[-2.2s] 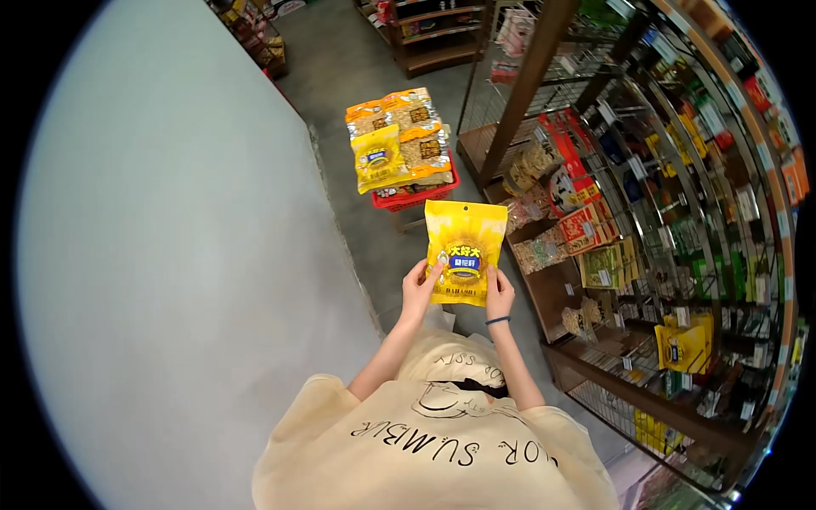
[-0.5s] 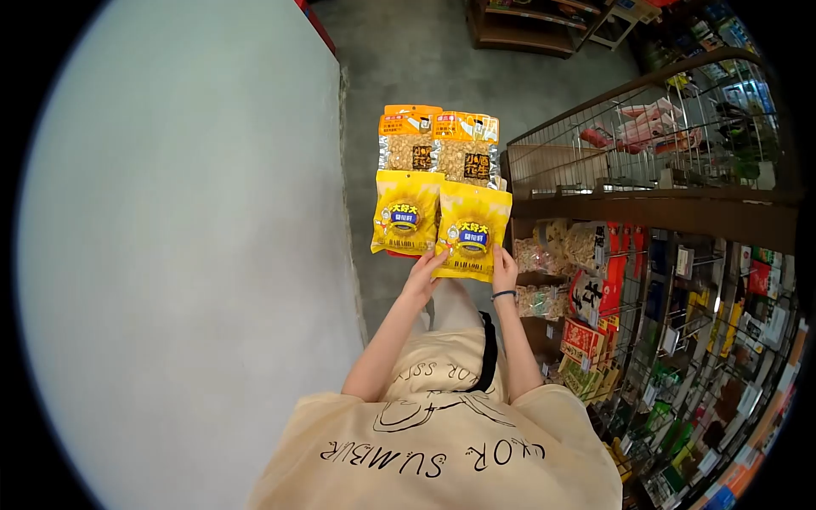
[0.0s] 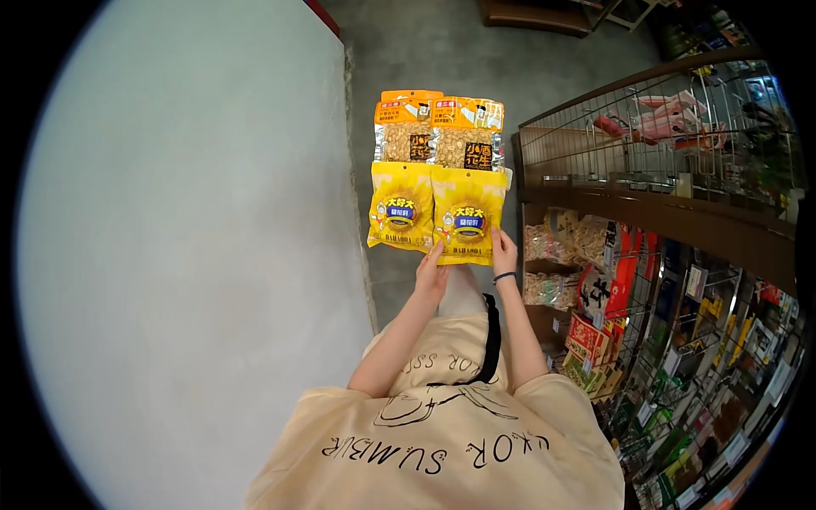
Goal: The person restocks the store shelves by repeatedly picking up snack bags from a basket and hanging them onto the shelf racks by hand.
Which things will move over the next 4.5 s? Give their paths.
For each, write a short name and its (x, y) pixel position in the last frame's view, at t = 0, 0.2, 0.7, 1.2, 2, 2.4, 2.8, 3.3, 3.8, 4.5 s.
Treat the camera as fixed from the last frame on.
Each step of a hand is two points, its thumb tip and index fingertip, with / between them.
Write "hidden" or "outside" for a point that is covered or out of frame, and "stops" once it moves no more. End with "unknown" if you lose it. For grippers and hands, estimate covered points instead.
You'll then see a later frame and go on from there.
left hand: (440, 245)/(439, 241) (439, 244)/(441, 244) (434, 247)/(439, 249) (423, 271)/(431, 275) (448, 383)/(460, 375) (472, 427)/(471, 417) (465, 452)/(465, 445) (476, 445)/(479, 441) (550, 457)/(550, 454) (589, 469)/(602, 457)
right hand: (495, 229)/(491, 231) (492, 227)/(490, 238) (492, 229)/(498, 242) (518, 289)/(499, 297) (459, 407)/(454, 405) (440, 423)/(436, 421) (429, 445)/(428, 441) (450, 438)/(449, 434) (556, 481)/(560, 481) (578, 472)/(578, 466)

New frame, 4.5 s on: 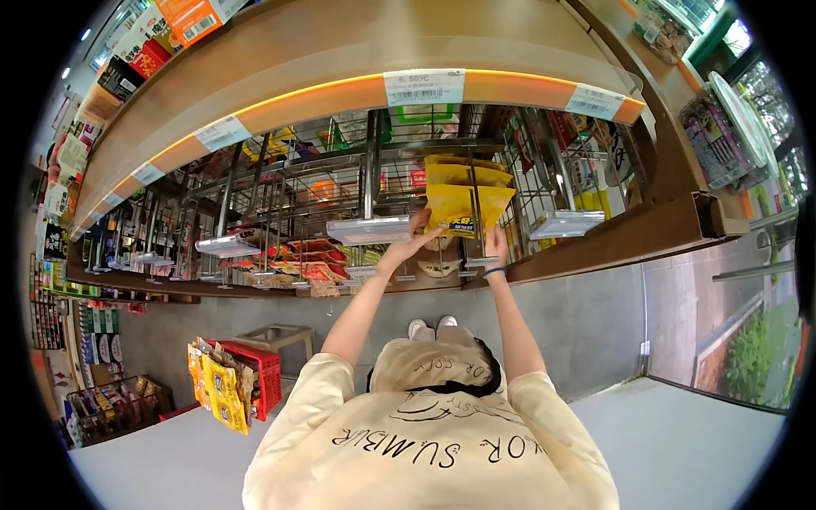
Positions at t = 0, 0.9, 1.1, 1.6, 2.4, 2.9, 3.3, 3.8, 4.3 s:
yellow sunflower seed bag: (467, 208) (464, 223) (464, 226) (466, 243) (471, 284) (469, 293) (449, 320) (374, 364) (295, 438)
left hand: (438, 233)/(430, 210) (440, 247)/(436, 232) (438, 250)/(435, 236) (439, 268)/(435, 254) (443, 313)/(440, 298) (443, 323)/(440, 310) (438, 350)/(434, 341) (384, 390)/(380, 381) (312, 455)/(313, 449)
right hand: (488, 229)/(487, 227) (491, 236)/(483, 235) (490, 241)/(482, 238) (494, 254)/(482, 251) (500, 299)/(490, 298) (500, 305)/(490, 306) (485, 319)/(482, 321) (408, 345)/(411, 343) (311, 419)/(319, 415)

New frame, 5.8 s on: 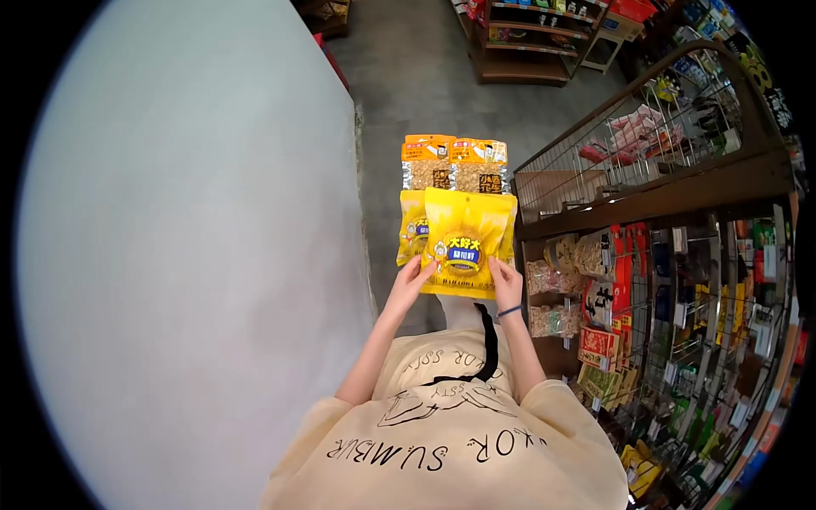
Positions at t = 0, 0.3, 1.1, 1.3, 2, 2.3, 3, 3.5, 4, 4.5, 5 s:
yellow sunflower seed bag: (465, 242) (481, 180) (485, 164) stops
left hand: (435, 265)/(435, 259) (453, 189)/(452, 194) (464, 160)/(459, 163) (463, 163)/(458, 166) (449, 166)/(452, 174) (431, 192)/(442, 202) (345, 310)/(343, 310) (413, 324)/(413, 323) (470, 409)/(472, 402) (511, 438)/(513, 433) (610, 454)/(615, 450)
right hand: (492, 262)/(487, 264) (508, 196)/(504, 199) (506, 171)/(505, 174) (504, 173)/(506, 177) (510, 176)/(510, 181) (519, 195)/(521, 192) (457, 354)/(455, 349) (423, 436)/(420, 434) (448, 464)/(448, 460) (484, 454)/(484, 450) (598, 477)/(600, 483)

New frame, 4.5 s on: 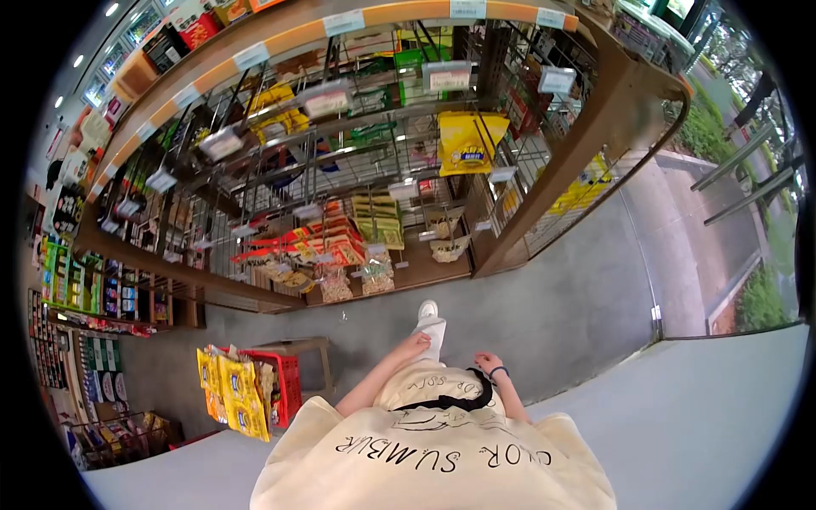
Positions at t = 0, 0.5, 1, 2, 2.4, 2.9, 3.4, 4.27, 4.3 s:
yellow sunflower seed bag: (471, 144) (471, 144) (471, 147) (472, 154) (474, 163) (488, 190) (495, 205) (425, 322) (415, 332)
left hand: (429, 344)/(429, 339) (440, 203)/(439, 195) (459, 164)/(444, 150) (458, 164)/(455, 162) (460, 178)/(457, 175) (472, 208)/(467, 206) (480, 222)/(475, 223) (416, 355)/(417, 349) (408, 365)/(410, 358)
right hand: (478, 358)/(477, 355) (482, 205)/(501, 192) (481, 166)/(496, 154) (491, 170)/(491, 169) (493, 181)/(494, 178) (507, 212)/(505, 212) (519, 225)/(512, 226) (456, 324)/(456, 322) (447, 332)/(448, 328)

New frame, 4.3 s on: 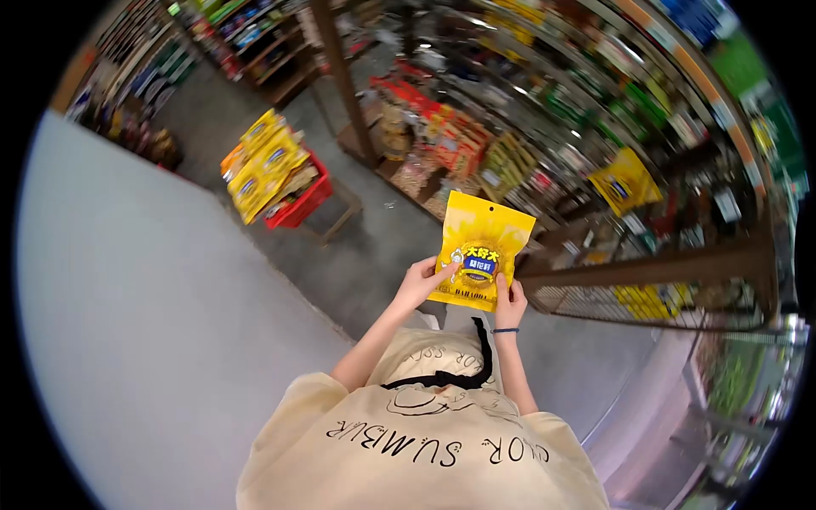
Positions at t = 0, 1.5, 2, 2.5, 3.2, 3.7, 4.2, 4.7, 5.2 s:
yellow sunflower seed bag: (482, 251) (234, 194) (212, 170) (218, 158) (235, 163) stops
left hand: (455, 266)/(456, 265) (220, 209)/(225, 209) (193, 181)/(200, 182) (200, 164)/(207, 167) (221, 170)/(226, 174) (224, 172)/(227, 178) (220, 175)/(227, 182) (222, 224)/(227, 226) (272, 246)/(275, 249)
right hand: (502, 276)/(501, 276) (250, 182)/(257, 181) (223, 162)/(231, 164) (227, 147)/(234, 149) (238, 153)/(245, 150) (235, 158)/(238, 147) (235, 162)/(229, 150) (258, 197)/(258, 192) (382, 321)/(384, 323)

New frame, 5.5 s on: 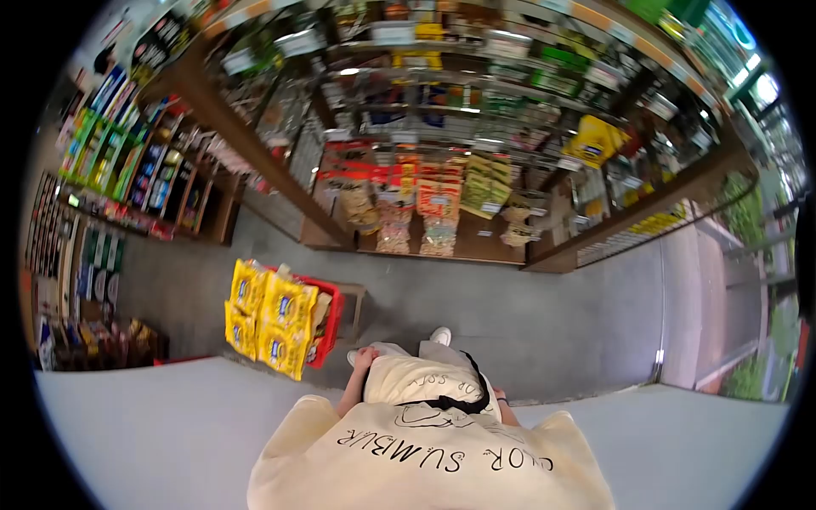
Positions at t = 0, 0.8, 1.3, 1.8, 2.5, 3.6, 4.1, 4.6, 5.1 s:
yellow sunflower seed bag: (595, 142) (595, 142) (595, 142) (590, 148) (593, 168) (613, 206) (612, 226) (552, 275) (419, 349)
left hand: (371, 346)/(372, 346) (502, 257)/(500, 259) (579, 152)/(567, 137) (584, 153)/(577, 141) (588, 171)/(576, 164) (608, 215)/(599, 210) (609, 235)/(602, 234) (542, 295)/(541, 296) (408, 378)/(415, 372)
right hand: (485, 387)/(487, 387) (545, 297)/(543, 302) (595, 171)/(615, 167) (604, 156)/(608, 154) (600, 186)/(601, 182) (625, 222)/(624, 221) (624, 238)/(622, 240) (570, 281)/(566, 281) (444, 342)/(443, 343)

